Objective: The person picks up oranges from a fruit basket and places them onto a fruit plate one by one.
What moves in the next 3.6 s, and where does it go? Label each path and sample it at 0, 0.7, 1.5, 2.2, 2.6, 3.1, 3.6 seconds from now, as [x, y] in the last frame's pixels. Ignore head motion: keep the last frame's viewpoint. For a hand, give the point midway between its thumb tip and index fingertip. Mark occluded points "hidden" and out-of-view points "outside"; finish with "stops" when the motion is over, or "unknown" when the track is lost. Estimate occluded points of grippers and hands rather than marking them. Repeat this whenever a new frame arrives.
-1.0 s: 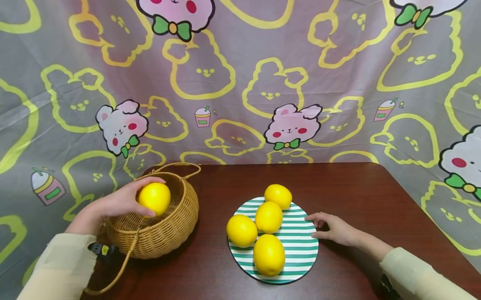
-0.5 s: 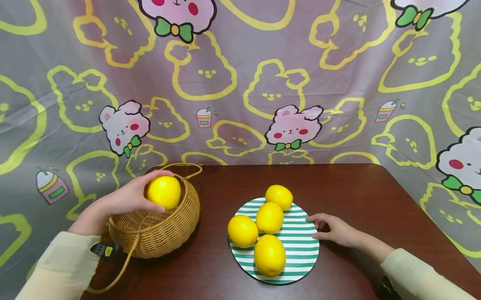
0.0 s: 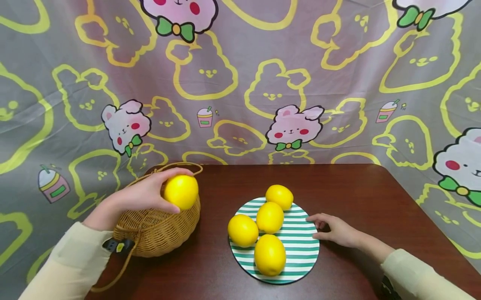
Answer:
yellow orange: [181, 192] [200, 191] [244, 202] [284, 213] [296, 221] [297, 229] [296, 234]
left hand: [186, 193] [204, 192] [249, 204] [289, 217] [300, 224] [302, 233] [301, 236]

